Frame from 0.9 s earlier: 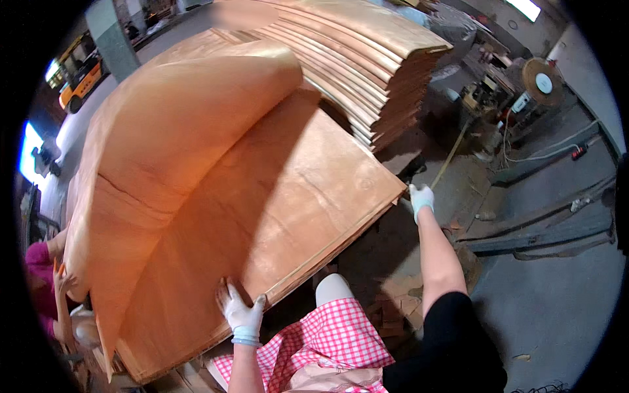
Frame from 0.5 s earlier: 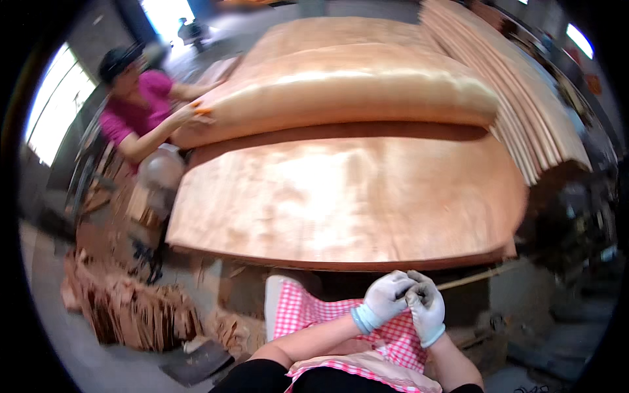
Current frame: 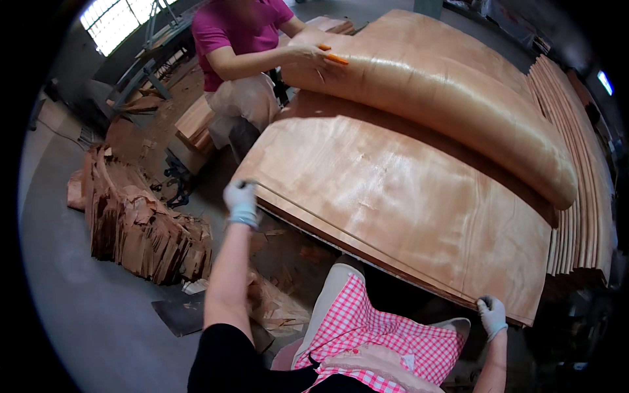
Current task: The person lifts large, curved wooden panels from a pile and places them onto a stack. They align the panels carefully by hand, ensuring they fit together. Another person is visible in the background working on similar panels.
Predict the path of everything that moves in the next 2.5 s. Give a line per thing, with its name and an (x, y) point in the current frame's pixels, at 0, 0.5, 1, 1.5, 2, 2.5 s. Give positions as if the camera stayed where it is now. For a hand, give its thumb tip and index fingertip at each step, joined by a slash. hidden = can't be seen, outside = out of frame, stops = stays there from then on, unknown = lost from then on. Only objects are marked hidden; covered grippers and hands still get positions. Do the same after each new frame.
thin brown veneer tape: (359, 241) (380, 256) (501, 307) (491, 308) (519, 331) (357, 245)
left hand: (251, 185)/(249, 185) (253, 180)/(242, 174) (446, 285)/(452, 247) (441, 283)/(450, 248) (466, 328)/(471, 321) (248, 185)/(247, 186)
right hand: (477, 301)/(477, 301) (472, 300)/(480, 302) (474, 298)/(475, 298) (522, 324)/(521, 326) (464, 327)/(466, 325) (474, 302)/(475, 302)

